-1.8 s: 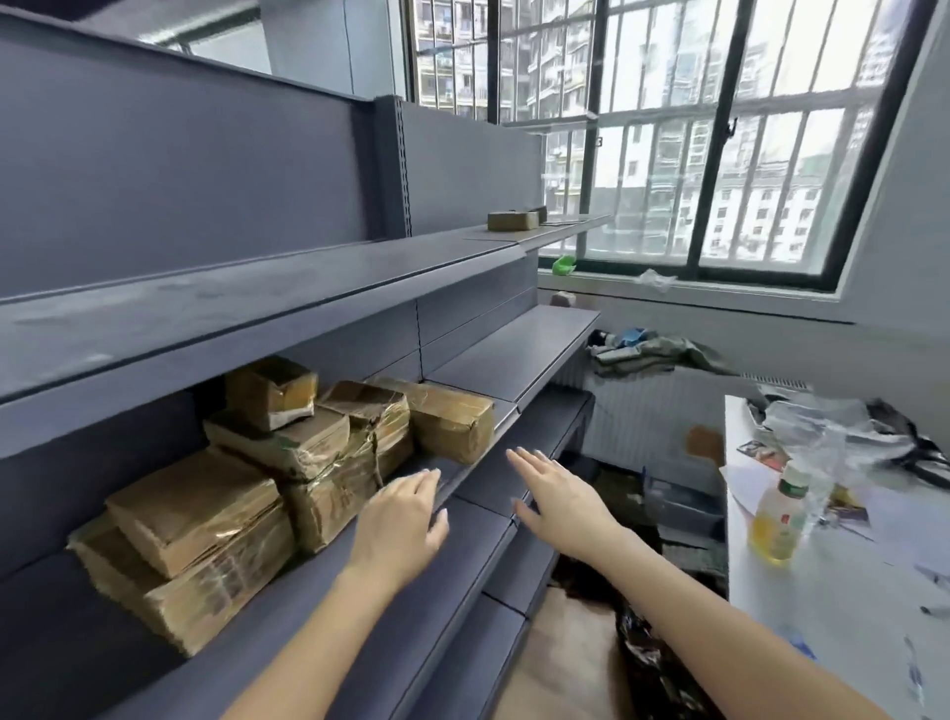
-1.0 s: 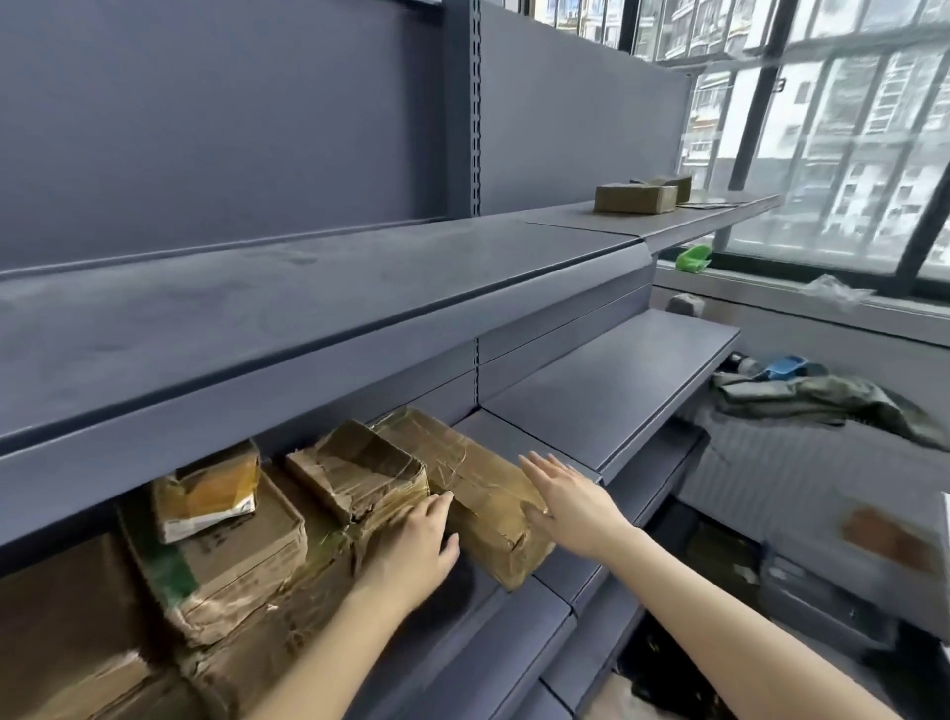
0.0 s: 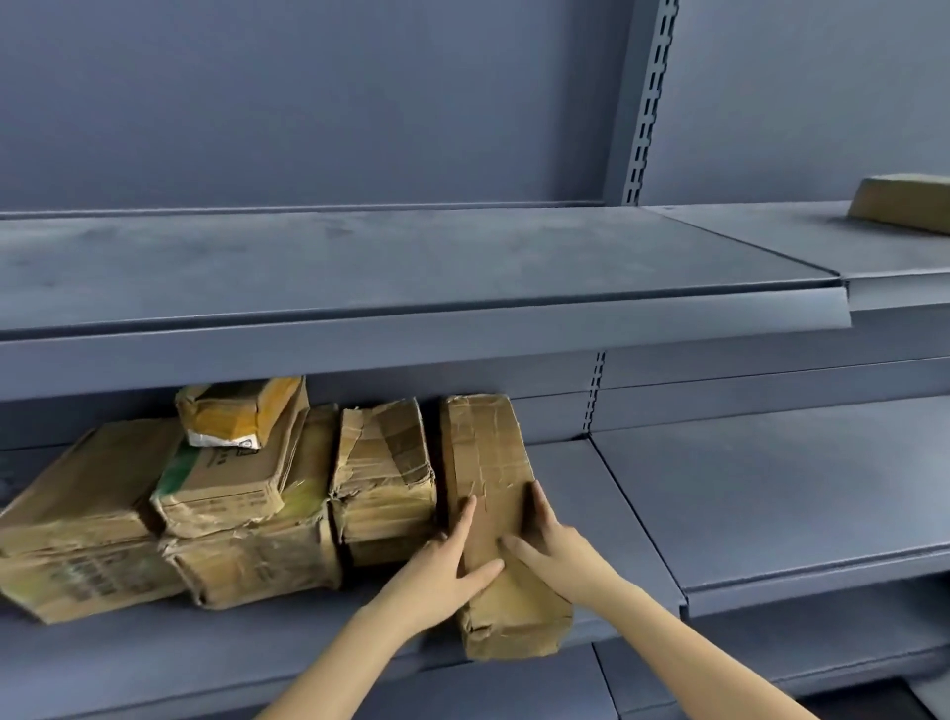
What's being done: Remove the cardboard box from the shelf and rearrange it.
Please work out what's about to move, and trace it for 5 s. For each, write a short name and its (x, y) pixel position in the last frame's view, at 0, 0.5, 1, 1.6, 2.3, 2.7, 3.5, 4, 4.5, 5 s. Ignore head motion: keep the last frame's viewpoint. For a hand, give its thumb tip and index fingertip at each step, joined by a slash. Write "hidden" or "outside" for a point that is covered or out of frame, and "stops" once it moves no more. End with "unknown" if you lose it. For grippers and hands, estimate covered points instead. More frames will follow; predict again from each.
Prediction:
long taped cardboard box: (500, 523) (504, 499) (330, 581) outside hidden hidden hidden hidden hidden hidden
left hand: (507, 560)/(472, 487) (516, 561)/(470, 454) (339, 708)/(221, 537) outside unknown
right hand: (500, 535)/(533, 471) (508, 528)/(549, 429) (348, 643)/(391, 469) outside unknown

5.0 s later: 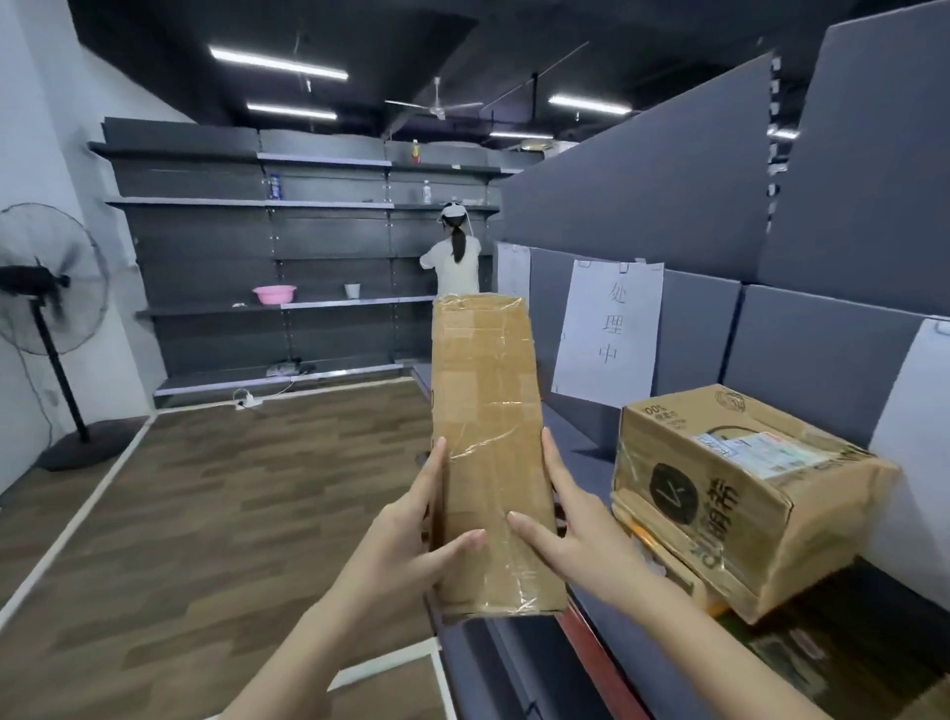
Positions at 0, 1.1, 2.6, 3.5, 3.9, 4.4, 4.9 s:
long taped cardboard box: (490, 453) (492, 339) (526, 356) (610, 600) hidden hidden hidden
left hand: (490, 532)/(441, 426) (482, 397)/(493, 355) (525, 420)/(553, 359) (584, 653)/(655, 557) outside unknown
right hand: (499, 507)/(547, 413) (480, 383)/(576, 358) (569, 436)/(631, 414) outside unknown

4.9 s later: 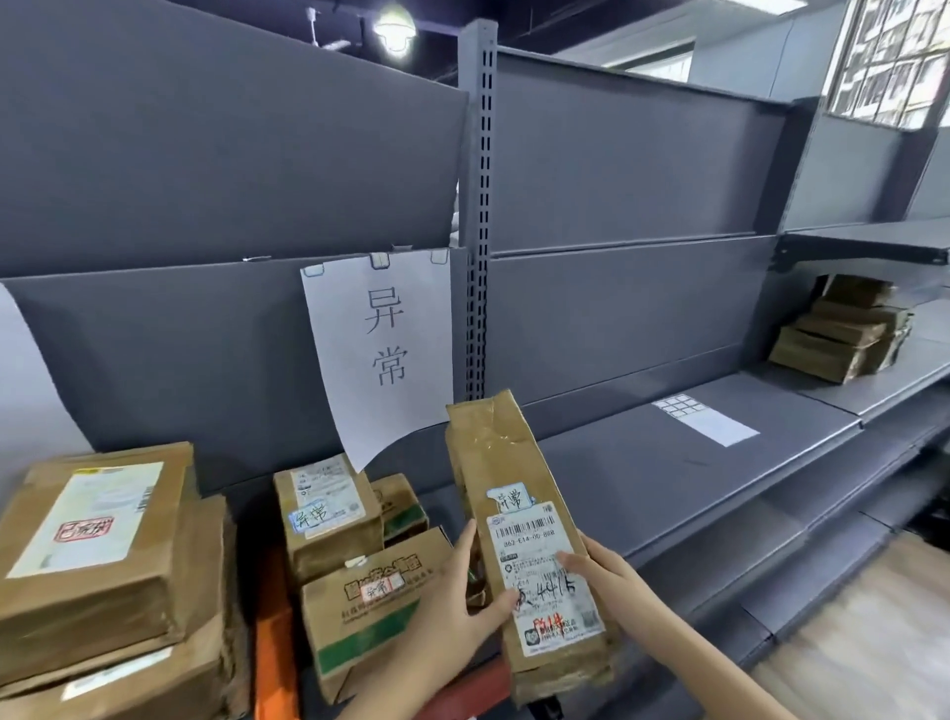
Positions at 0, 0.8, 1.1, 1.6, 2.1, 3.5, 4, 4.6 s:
long taped cardboard box: (527, 546) (500, 543) (491, 545) (489, 546) (480, 527) stops
left hand: (524, 586)/(476, 504) (523, 540)/(476, 498) (510, 541)/(469, 502) (510, 538)/(475, 507) (561, 506)/(553, 480) outside outside (911, 329)/(902, 321)
right hand: (555, 555)/(539, 529) (534, 525)/(522, 514) (524, 529)/(511, 516) (523, 522)/(513, 489) (624, 497)/(618, 461) outside outside outside

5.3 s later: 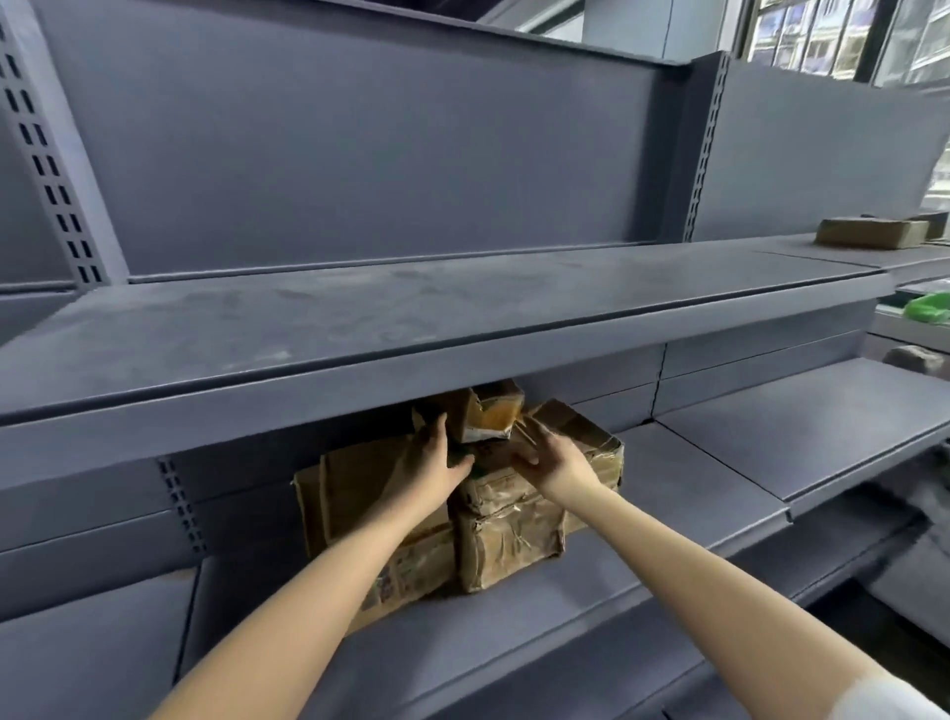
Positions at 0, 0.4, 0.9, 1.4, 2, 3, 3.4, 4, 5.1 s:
small cardboard box with yellow tape: (478, 411) (486, 410) (453, 411) (35, 589) hidden hidden hidden hidden hidden
left hand: (474, 454)/(442, 405) (491, 423)/(449, 378) (463, 434)/(421, 383) (12, 689)/outside unknown
right hand: (505, 453)/(512, 417) (490, 436)/(497, 398) (461, 443)/(472, 388) (18, 700)/(62, 554) unknown

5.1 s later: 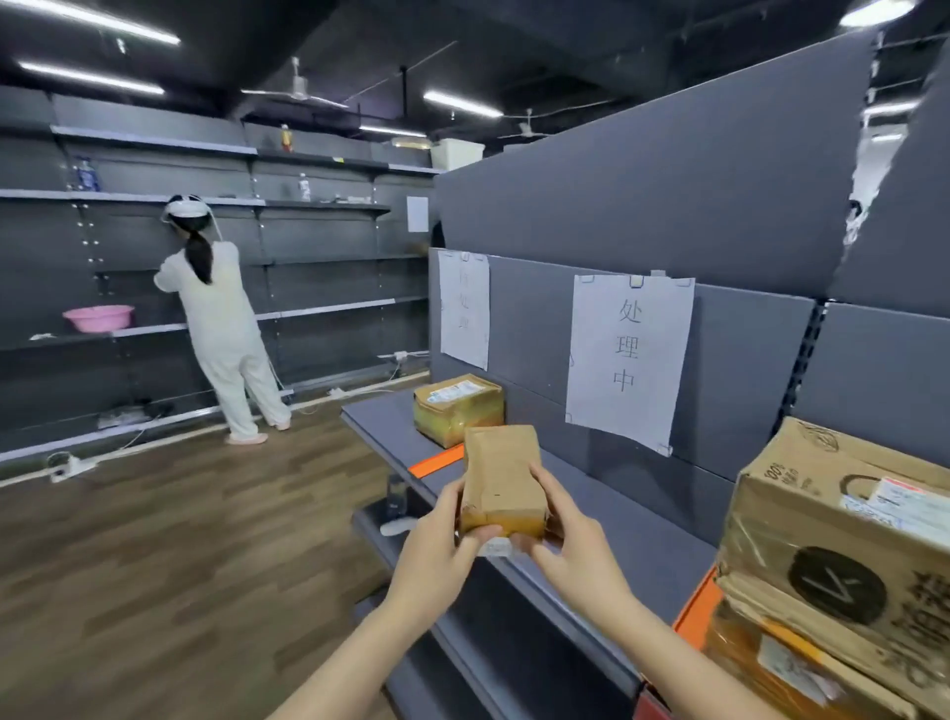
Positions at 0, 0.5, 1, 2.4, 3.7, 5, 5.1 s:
small cardboard box with yellow tape: (503, 481) (471, 403) (498, 385) (537, 400) (487, 405) (502, 408) (502, 408)
left hand: (495, 523)/(479, 474) (470, 443)/(484, 396) (509, 443)/(508, 370) (532, 444)/(536, 392) (484, 441)/(488, 405) (492, 427)/(507, 411) (493, 427)/(508, 411)
right hand: (518, 537)/(525, 463) (472, 409)/(509, 398) (543, 410)/(544, 392) (558, 470)/(588, 411) (497, 452)/(509, 413) (505, 447)/(524, 426) (504, 448)/(524, 426)

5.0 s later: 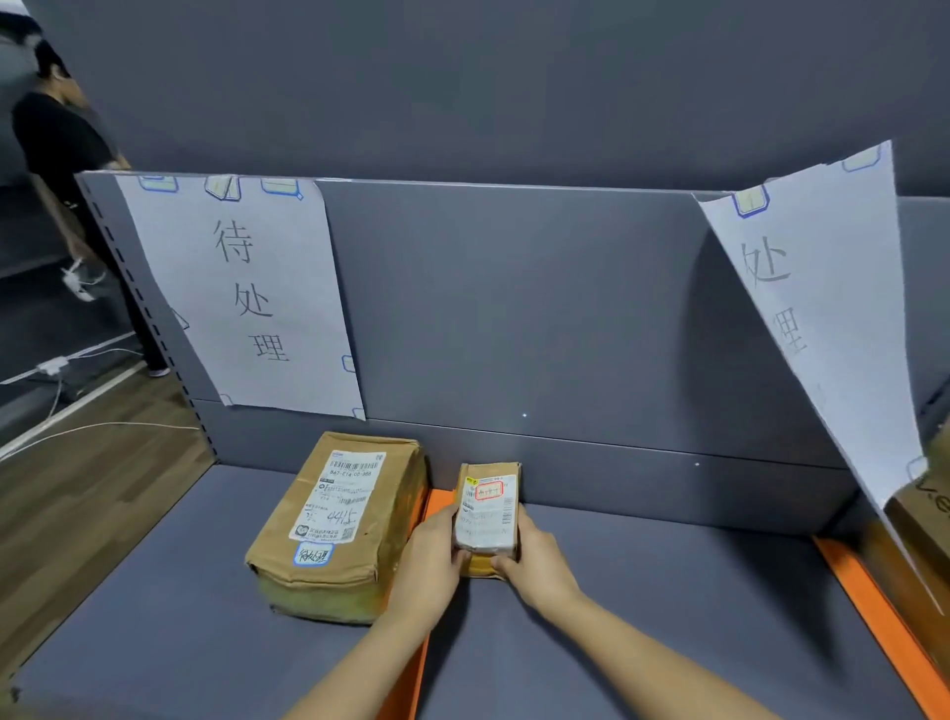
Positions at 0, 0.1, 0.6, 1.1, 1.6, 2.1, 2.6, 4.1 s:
left hand: (466, 548)/(474, 500) (469, 547)/(475, 500) (559, 580)/(565, 512) outside unknown
right hand: (497, 564)/(497, 500) (498, 566)/(498, 501) (628, 584)/(646, 514) outside unknown

